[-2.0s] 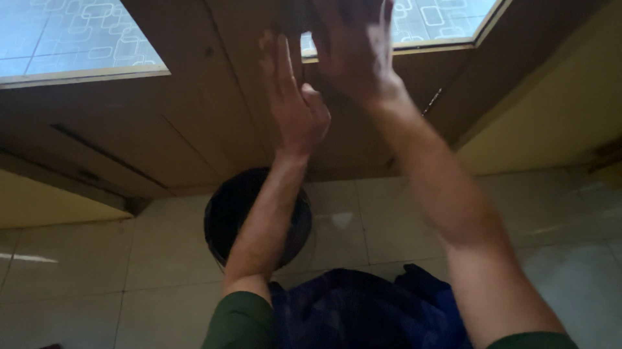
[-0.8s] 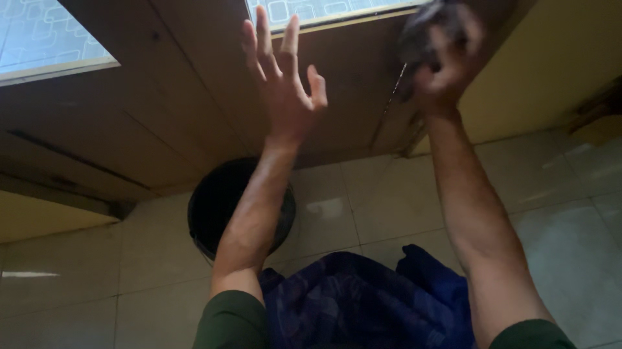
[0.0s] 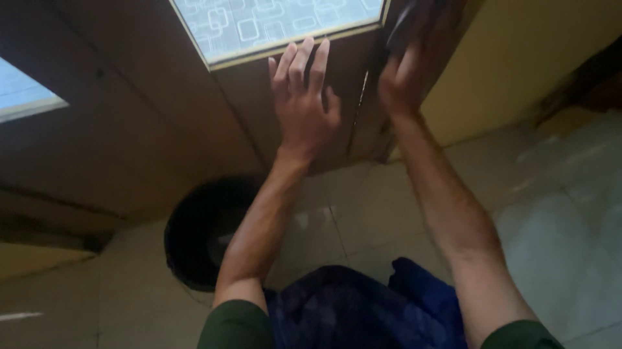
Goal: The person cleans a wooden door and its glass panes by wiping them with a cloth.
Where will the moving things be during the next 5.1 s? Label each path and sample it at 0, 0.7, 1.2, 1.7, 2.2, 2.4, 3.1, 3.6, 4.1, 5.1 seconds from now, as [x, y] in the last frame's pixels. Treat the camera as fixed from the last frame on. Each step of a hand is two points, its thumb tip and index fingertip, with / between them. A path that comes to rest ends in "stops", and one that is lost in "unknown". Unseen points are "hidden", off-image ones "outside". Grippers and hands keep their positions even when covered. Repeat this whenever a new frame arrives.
grey cleaning cloth: [400, 31] [418, 46] [417, 42] [417, 37] [410, 36] [408, 35] [406, 60] [389, 118] [376, 105] [377, 129]
left hand: [329, 87]/[323, 42] [330, 76]/[324, 34] [331, 77]/[324, 37] [332, 77]/[326, 36] [330, 81]/[325, 41] [332, 79]/[327, 40] [331, 77]/[325, 38] [334, 96]/[330, 65] [350, 142]/[350, 120] [352, 150]/[358, 128]
right hand: [398, 45]/[419, 7] [410, 59]/[438, 25] [428, 29]/outside [419, 52]/[436, 20] [424, 21]/outside [390, 63]/[413, 34] [418, 63]/[430, 42] [395, 121]/[407, 101] [383, 107]/[395, 91] [378, 136]/[377, 127]

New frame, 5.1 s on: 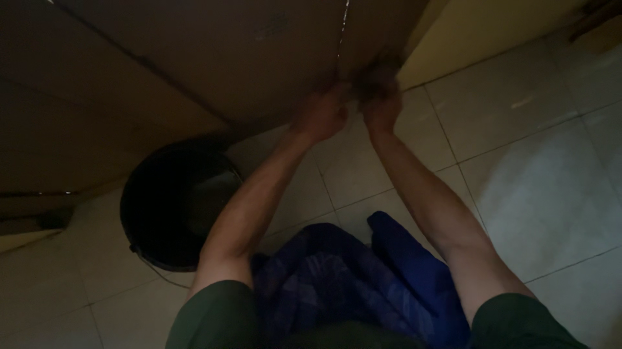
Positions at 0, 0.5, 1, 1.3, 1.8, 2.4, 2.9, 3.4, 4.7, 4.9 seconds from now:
grey cleaning cloth: [373, 80] [350, 83] [353, 61] [357, 88] [329, 107] [314, 32] [329, 75] [305, 109] [256, 111] [266, 111]
left hand: [343, 108]/[349, 81] [338, 108]/[335, 88] [334, 78]/[330, 71] [340, 101]/[339, 96] [329, 114]/[327, 97] [298, 60]/[287, 43] [319, 99]/[311, 68] [296, 115]/[287, 100] [243, 114]/[241, 111] [255, 117]/[251, 106]
right hand: [374, 88]/[374, 77] [355, 73]/[364, 60] [364, 58]/[373, 42] [361, 81]/[367, 70] [336, 93]/[343, 87] [321, 52]/[320, 37] [332, 73]/[336, 62] [305, 117]/[307, 101] [271, 120]/[264, 112] [278, 114]/[267, 102]

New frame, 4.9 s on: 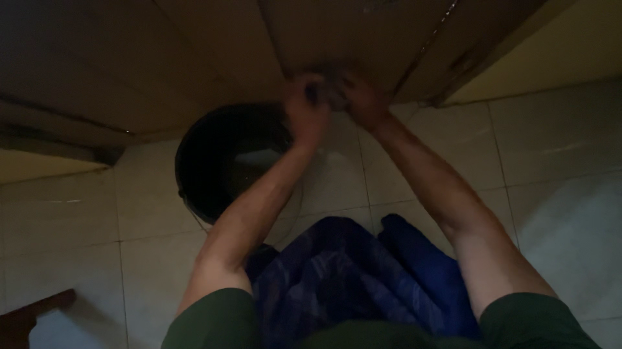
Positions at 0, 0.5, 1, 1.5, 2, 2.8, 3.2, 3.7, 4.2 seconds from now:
grey cleaning cloth: [328, 87] [395, 7] outside outside outside outside outside outside [139, 22]
left hand: [318, 91]/[318, 79] [348, 20]/outside outside outside [370, 7]/outside [361, 5]/outside [372, 7]/outside [289, 7]/outside [131, 4]/outside
right hand: [338, 92]/[331, 78] outside outside outside outside outside outside outside outside

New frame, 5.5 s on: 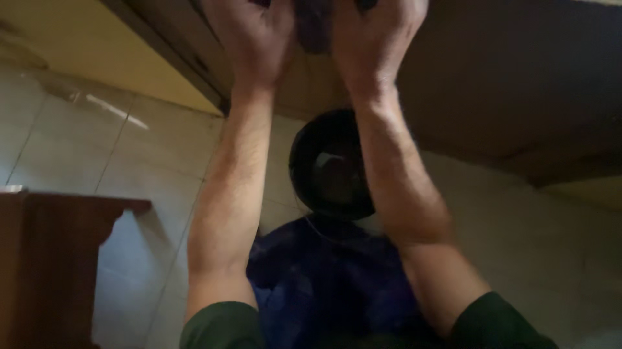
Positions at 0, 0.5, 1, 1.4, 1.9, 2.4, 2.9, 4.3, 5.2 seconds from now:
grey cleaning cloth: hidden [502, 9] [573, 37] outside [458, 18] outside outside outside outside

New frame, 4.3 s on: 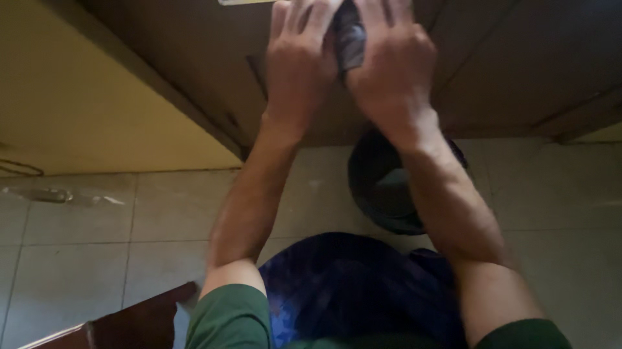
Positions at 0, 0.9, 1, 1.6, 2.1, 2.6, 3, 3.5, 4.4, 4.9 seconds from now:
grey cleaning cloth: [350, 39] [338, 32] [355, 34] [274, 21] [289, 12] [332, 11] [322, 14] [405, 4] [382, 3] [342, 0]
left hand: [326, 28]/outside [303, 36]/outside [318, 33]/outside [236, 9]/outside [269, 26]/outside [300, 22]/outside [303, 26]/outside [375, 21]/outside [347, 18]/outside [330, 7]/outside
right hand: [361, 41]/outside [349, 33]/outside [369, 31]/outside [310, 46]/outside [299, 33]/[286, 5] [378, 6]/outside [345, 14]/outside [418, 10]/outside [415, 9]/outside outside

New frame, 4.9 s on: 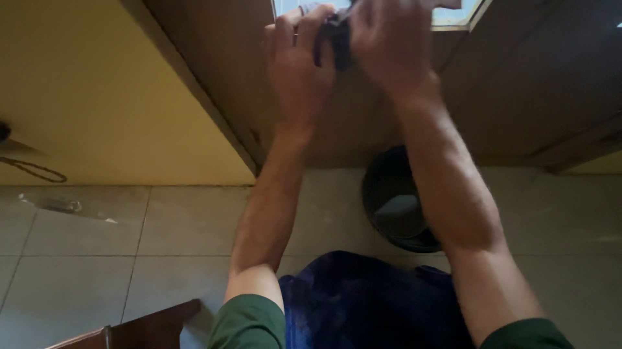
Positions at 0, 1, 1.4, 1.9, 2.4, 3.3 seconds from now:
grey cleaning cloth: [338, 31] [354, 20] [368, 21] [364, 16] [298, 1] outside
left hand: [328, 36]/[324, 7] [339, 22]/[338, 10] [329, 42]/[331, 31] [329, 32]/[324, 21] [298, 43]/[257, 0] [310, 34]/outside
right hand: outside outside [349, 41]/[354, 16] [373, 13]/outside [293, 30]/outside outside

